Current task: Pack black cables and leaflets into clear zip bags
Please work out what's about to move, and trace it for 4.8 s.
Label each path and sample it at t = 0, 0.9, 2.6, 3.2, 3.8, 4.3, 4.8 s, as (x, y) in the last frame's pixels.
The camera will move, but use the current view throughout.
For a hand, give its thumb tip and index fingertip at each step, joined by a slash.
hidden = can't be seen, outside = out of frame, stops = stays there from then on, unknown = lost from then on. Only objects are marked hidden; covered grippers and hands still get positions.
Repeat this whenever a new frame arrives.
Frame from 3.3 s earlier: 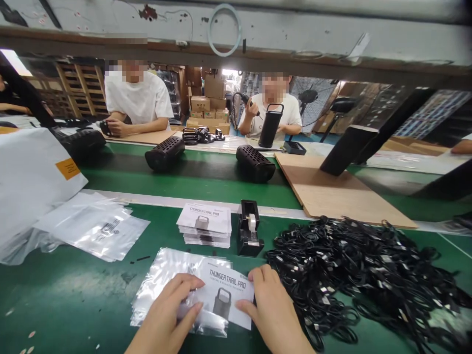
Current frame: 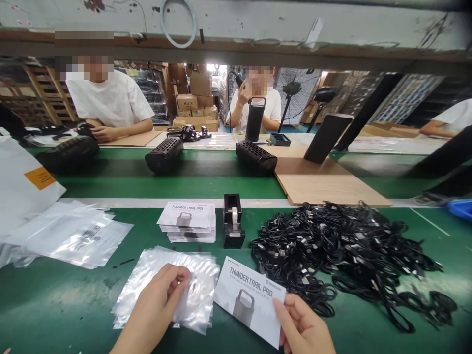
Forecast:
white ThunderTrail Pro leaflet: hidden (244, 300) (204, 299) hidden hidden (168, 282) (167, 286)
left hand: (189, 280)/(192, 283) (199, 292)/(200, 303) unknown

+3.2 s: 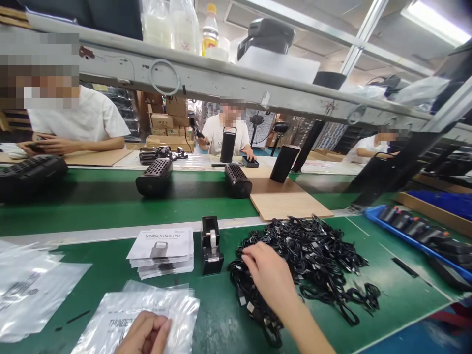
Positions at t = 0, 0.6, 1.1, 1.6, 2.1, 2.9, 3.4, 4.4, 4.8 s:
white ThunderTrail Pro leaflet: hidden hidden (139, 331) (137, 337) (138, 333) (137, 336) (137, 336) (136, 340) (141, 333)
coiled black cable: hidden hidden hidden hidden hidden hidden hidden (185, 322) (180, 339)
right hand: (246, 254)/(241, 256) (249, 239)/(243, 231) (254, 242)/(262, 246) (265, 233)/(275, 237) (256, 256)/(257, 263) (254, 251)/(249, 257) (259, 241)/(253, 239) (188, 335)/(176, 325) (183, 333)/(175, 316)

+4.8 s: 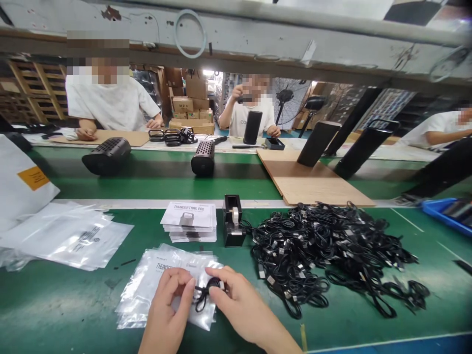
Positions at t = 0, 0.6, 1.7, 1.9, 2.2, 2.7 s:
white ThunderTrail Pro leaflet: (176, 280) (173, 282) (190, 278) (191, 271) (198, 266) (201, 259)
clear zip bag: (177, 283) (175, 288) (188, 273) (188, 268) (196, 261) (200, 258)
coiled black cable: (207, 291) (194, 272) (180, 290) (183, 285) (195, 280) (197, 271)
left hand: (192, 282)/(193, 286) (186, 281)/(188, 283) (167, 254)/(180, 254) (172, 253)/(180, 243) (182, 251)/(191, 248) (188, 245)/(192, 245)
right hand: (211, 287)/(203, 273) (197, 277)/(199, 277) (212, 261)/(202, 224) (211, 257)/(209, 260) (217, 241)/(208, 251) (227, 247)/(212, 251)

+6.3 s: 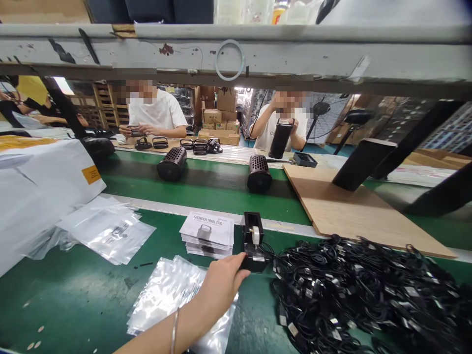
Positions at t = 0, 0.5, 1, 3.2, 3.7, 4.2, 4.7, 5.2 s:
white ThunderTrail Pro leaflet: (207, 227) (208, 230) (220, 272) hidden (185, 299) (183, 301) (184, 301) (169, 330)
clear zip bag: (184, 303) (184, 303) (184, 303) (188, 303) (188, 298) (189, 301) (188, 299) (178, 322)
coiled black cable: hidden hidden hidden hidden hidden (275, 251) (232, 311) (194, 313)
left hand: (246, 271)/(249, 258) (194, 241)/(202, 233) (189, 271)/(208, 266) (221, 324)/(218, 326) unknown

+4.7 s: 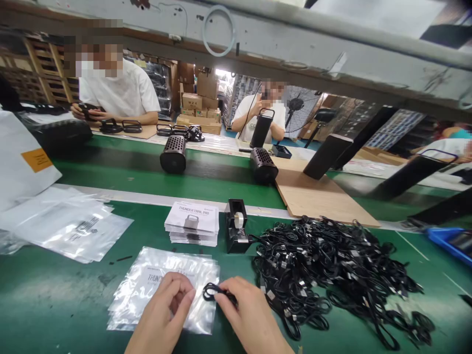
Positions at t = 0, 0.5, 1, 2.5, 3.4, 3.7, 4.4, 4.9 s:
white ThunderTrail Pro leaflet: (170, 291) (155, 321) (164, 281) (208, 278) (201, 268) (200, 266) (157, 294) hidden
clear zip bag: (173, 289) (164, 313) (161, 279) (205, 275) (199, 269) (198, 269) (157, 298) hidden
coiled black cable: (218, 292) (182, 300) (158, 300) (198, 286) (190, 284) (189, 284) (155, 315) hidden
left hand: (193, 291)/(193, 303) (191, 291)/(193, 299) (157, 279)/(172, 227) (193, 262)/(197, 266) (193, 257)/(190, 259) (189, 255)/(188, 259) unknown
right hand: (220, 294)/(216, 297) (199, 283)/(191, 295) (158, 299)/(169, 288) (228, 254)/(215, 253) (243, 227)/(245, 240) (241, 249)/(241, 261) (194, 293)/(203, 299) (197, 227)/(195, 228)

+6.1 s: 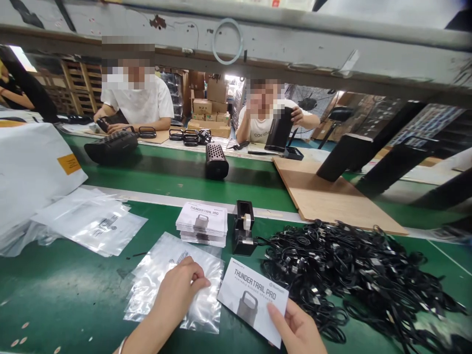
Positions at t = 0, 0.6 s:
left hand: (204, 278)/(202, 286) (209, 288)/(202, 292)

